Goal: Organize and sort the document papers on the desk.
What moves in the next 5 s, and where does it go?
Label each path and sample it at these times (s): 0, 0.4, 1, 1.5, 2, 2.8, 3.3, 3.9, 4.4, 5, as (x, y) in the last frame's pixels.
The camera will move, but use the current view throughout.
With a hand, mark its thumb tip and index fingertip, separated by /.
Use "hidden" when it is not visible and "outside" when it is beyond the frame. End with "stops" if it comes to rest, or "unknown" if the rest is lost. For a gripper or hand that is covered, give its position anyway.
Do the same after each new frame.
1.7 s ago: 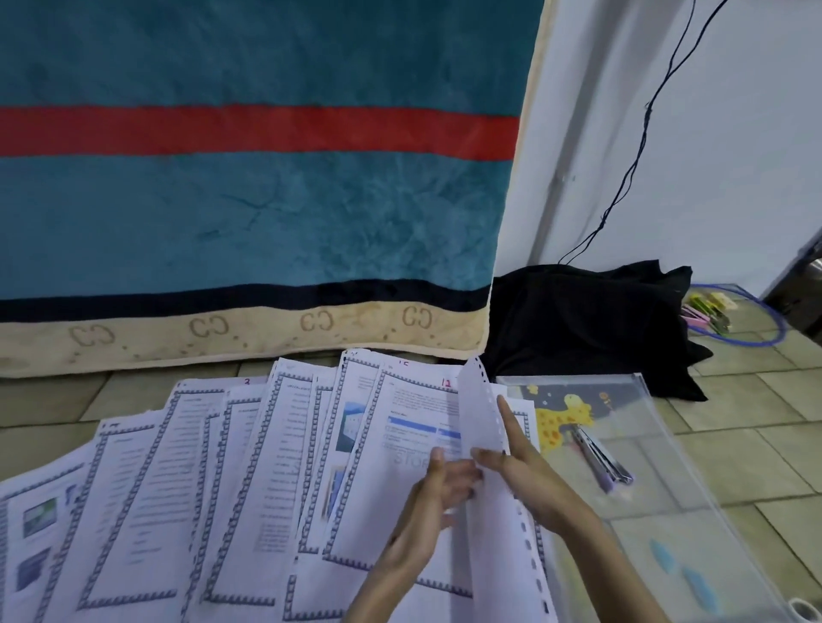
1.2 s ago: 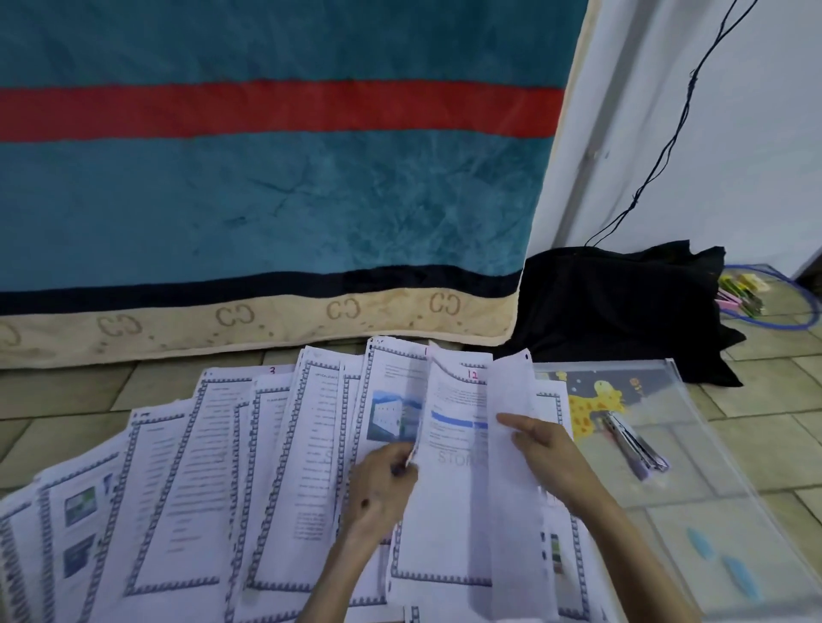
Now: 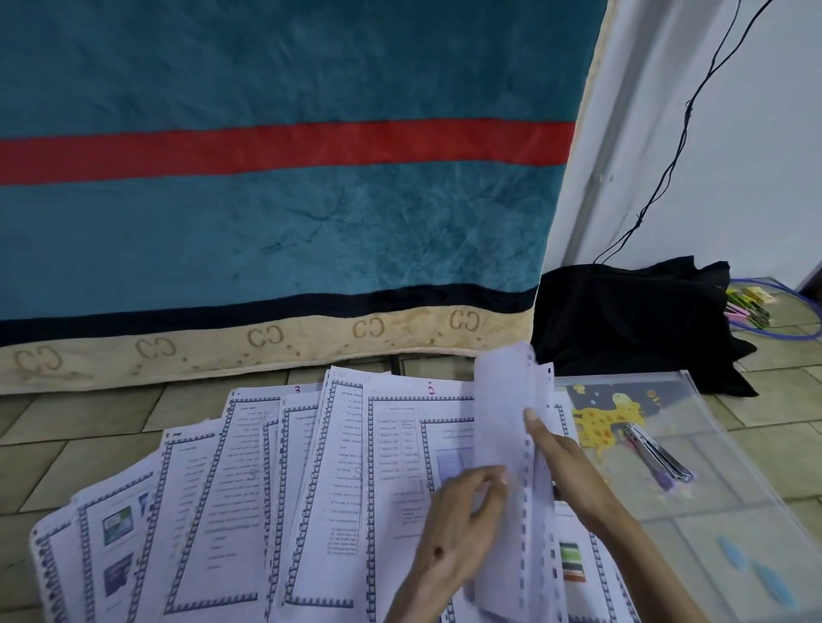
sheet 13 with card reader pictures: (565, 514) (563, 511) (560, 506) (546, 503) (550, 504) (556, 506) (515, 502) (541, 511) (542, 513) (534, 519)
sheet 15 with blue pictures: (505, 482) (551, 481) hidden hidden hidden hidden hidden hidden hidden hidden
sheet 4 with hard drive picture: (450, 495) (450, 495) (497, 469) (475, 474) (507, 480) (493, 475) hidden hidden hidden hidden
text sheet 2: (411, 488) (411, 488) (411, 488) (456, 489) (438, 500) (442, 474) (434, 479) hidden hidden hidden
sheet 9 with sky-blue picture: hidden hidden hidden hidden hidden (383, 490) (410, 502) (486, 492) (495, 496) hidden
text sheet 6: hidden hidden hidden hidden hidden hidden (357, 496) (357, 496) (412, 510) (478, 498)
left hand: (507, 474)/(522, 466) (412, 480)/(401, 461) (439, 425)/(478, 448) (462, 453)/(474, 451) (398, 464)/(379, 448) (411, 451)/(398, 452) (392, 451)/(419, 461) (415, 415)/(486, 440) (349, 478)/(342, 457) (390, 457)/(384, 437)
right hand: (513, 419)/(495, 433) (552, 443)/(562, 364) (487, 457)/(485, 459) (477, 426)/(472, 421) (532, 442)/(513, 416) (509, 443)/(489, 428) (427, 465)/(454, 483) (484, 415)/(469, 447) (488, 447)/(477, 397) (471, 443)/(479, 455)

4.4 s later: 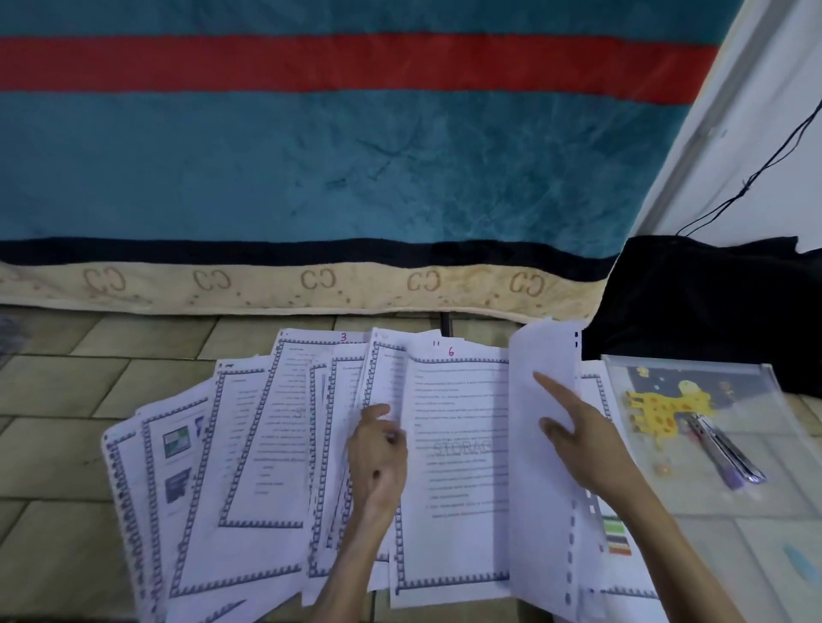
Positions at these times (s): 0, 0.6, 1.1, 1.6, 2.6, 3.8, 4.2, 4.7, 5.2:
sheet 13 with card reader pictures: (604, 495) (597, 498) (578, 490) (586, 486) (561, 483) (552, 463) stops
text sheet 6: (456, 469) (529, 468) hidden hidden hidden hidden hidden hidden hidden
text sheet 11: (379, 424) (379, 424) (416, 464) (510, 454) hidden hidden hidden hidden hidden
text sheet 5: hidden hidden (379, 446) (425, 456) (490, 452) hidden hidden hidden hidden
text sheet 7: hidden hidden hidden hidden (397, 469) (404, 467) (411, 457) stops
sheet 14 with device pictures: hidden hidden hidden hidden hidden (339, 481) (368, 451) (370, 452) (358, 455)
text sheet 3: (276, 430) (276, 430) (276, 430) (276, 430) (276, 430) (276, 430) (276, 430) (306, 419) (349, 425)
text sheet 1: (221, 475) (221, 475) (221, 475) (221, 475) (221, 475) (221, 475) (221, 475) (221, 475) (283, 465)
left hand: (395, 430)/(387, 408) (438, 415)/(432, 394) (412, 411)/(402, 409) (379, 406)/(388, 414) (332, 420)/(339, 424) (305, 406)/(315, 411) (286, 370)/(352, 386) (283, 379)/(324, 412) (242, 442)/(200, 440)
right hand: (544, 419)/(537, 366) (526, 412)/(534, 425) (507, 391)/(493, 394) (534, 411)/(551, 422) (491, 411)/(482, 364) (385, 453)/(389, 414) (352, 424)/(374, 345) (337, 391)/(337, 397) (370, 411)/(384, 341)

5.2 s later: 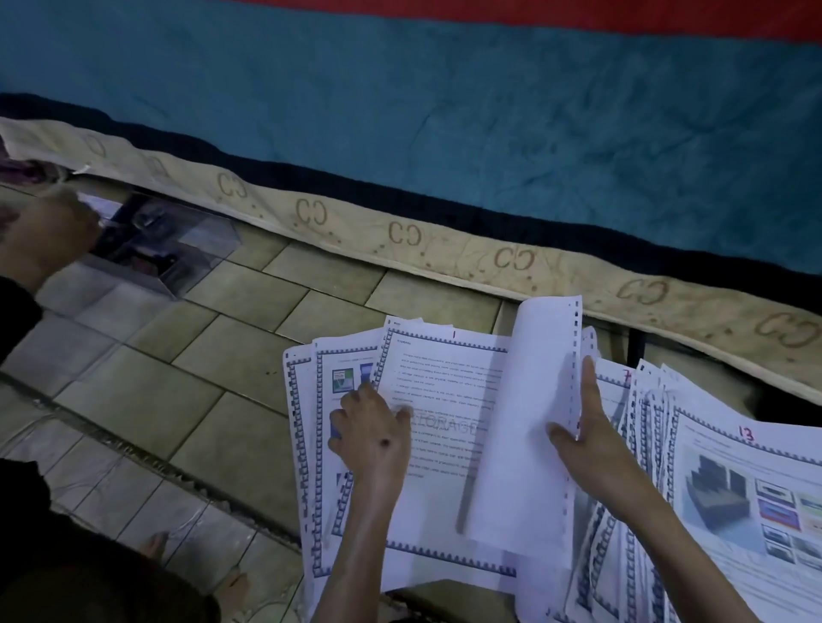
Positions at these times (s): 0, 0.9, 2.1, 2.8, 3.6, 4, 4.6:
sheet 13 with card reader pictures: (758, 540) (758, 540) (758, 540) (758, 540) (617, 491) (685, 507) (691, 510)
sheet 14 with device pictures: (535, 467) (500, 459) (584, 525) (584, 525) hidden hidden hidden
text sheet 3: (529, 430) (462, 401) hidden (465, 405) hidden hidden hidden
text sheet 1: (443, 443) (404, 433) outside outside outside outside outside
left hand: (405, 405)/(366, 387) (398, 381)/(397, 380) (661, 289)/(708, 270) (679, 484)/(594, 439) (522, 429)/(489, 395) (468, 419)/(449, 397) (509, 398)/(485, 361)
right hand: (549, 421)/(587, 350) (451, 447)/(443, 398) (678, 354)/(658, 318) outside outside (635, 522)/(639, 467) (644, 528)/(656, 467)

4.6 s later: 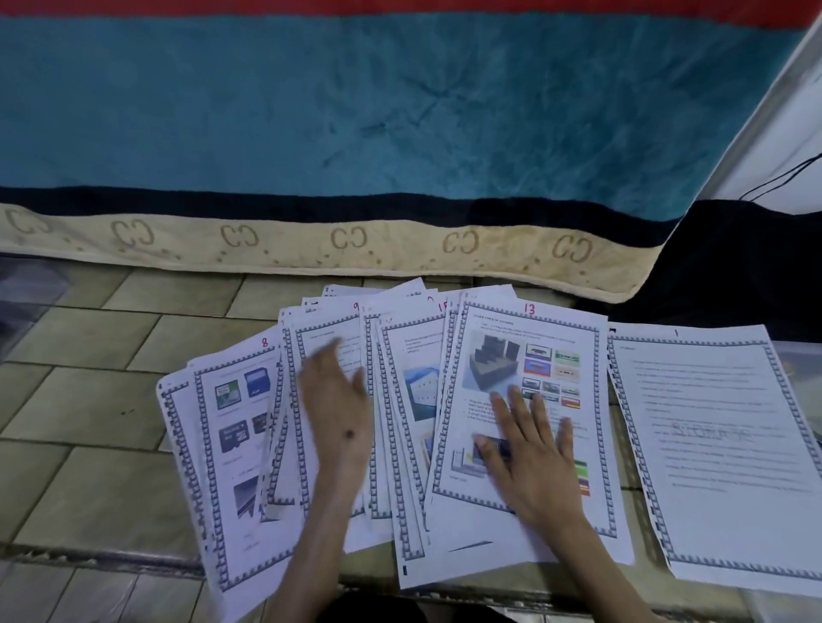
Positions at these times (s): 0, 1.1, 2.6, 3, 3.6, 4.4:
sheet 13 with card reader pictures: (524, 414) (536, 422) (555, 420) (568, 426) (551, 417) (560, 432)
sheet 15 with blue pictures: (419, 405) (419, 405) (459, 418) (516, 416) (438, 413) (463, 427)
text sheet 2: hidden hidden hidden (412, 322) (383, 386) (319, 410)
left hand: (362, 366)/(335, 338) (474, 386)/(475, 385) (418, 378)/(423, 387) (453, 352)/(486, 366) (380, 369)/(363, 377) (261, 392)/(261, 382)
right hand: (485, 440)/(499, 388) (479, 376)/(511, 351) (505, 382)/(493, 367) (490, 380)/(490, 367) (412, 405)/(430, 334) (397, 392)/(389, 386)

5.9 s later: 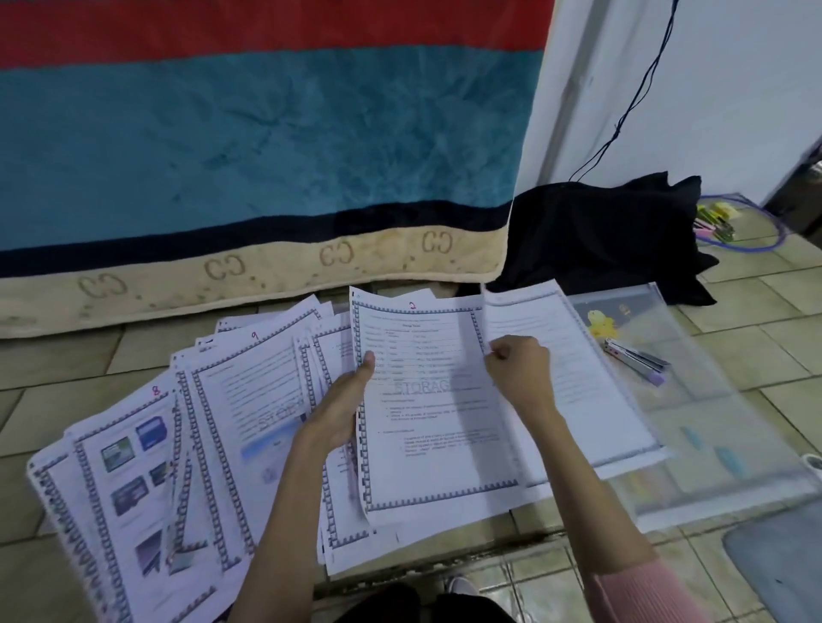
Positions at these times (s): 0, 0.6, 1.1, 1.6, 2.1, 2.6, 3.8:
sheet 12 with blue bars: hidden hidden hidden hidden hidden (397, 427) (430, 414)
sheet 15 with blue pictures: (365, 421) (365, 421) (365, 421) (365, 421) hidden hidden (417, 410)
text sheet 2: (434, 405) (441, 395) (589, 409) hidden hidden hidden hidden
text sheet 1: (572, 379) (465, 391) (606, 410) (598, 401) stops
left hand: (375, 352)/(393, 364) (397, 374)/(401, 359) (378, 370)/(370, 360) (383, 374)/(392, 373) (336, 372)/(332, 364) (341, 373)/(356, 371) (358, 340)/(395, 351)
right hand: (500, 362)/(505, 370) (491, 339)/(504, 345) (636, 387)/(652, 387) (404, 390)/(409, 358) (425, 373)/(432, 354) (437, 357)/(438, 371) (394, 358)/(390, 344)

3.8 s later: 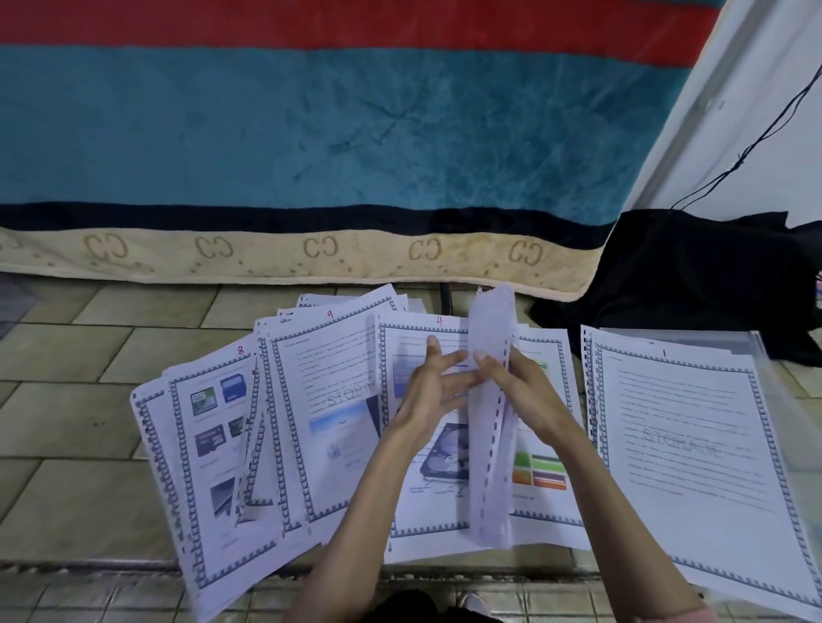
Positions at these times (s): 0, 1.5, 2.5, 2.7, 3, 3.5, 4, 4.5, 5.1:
sheet 13 with card reader pictures: (539, 430) (469, 411) stops
sheet 9 with sky-blue picture: (337, 411) (347, 404) (436, 381) (434, 376) (412, 381) (453, 372) (453, 372) hidden hidden
text sheet 6: hidden hidden (356, 408) (360, 413) (372, 388) (440, 376) hidden hidden hidden
text sheet 11: hidden hidden hidden hidden (320, 397) (360, 402) (417, 378) (415, 380) hidden
text sheet 5: hidden hidden hidden hidden (258, 412) (258, 412) (258, 412) (328, 410) (387, 393)
left hand: (440, 337)/(472, 354) (290, 389)/(281, 376) (292, 381)/(272, 374) (299, 381)/(292, 395) (340, 318)/(364, 339) (303, 380)/(298, 373) (323, 369)/(314, 357) (307, 368)/(301, 364) (333, 330)/(387, 347)
right hand: (473, 361)/(468, 346) (357, 414)/(363, 395) (458, 348)/(433, 331) (458, 346)/(431, 327) (397, 349)/(404, 343) (445, 346)/(429, 305) (432, 335)/(433, 306) (432, 331)/(410, 317) (397, 345)/(401, 348)

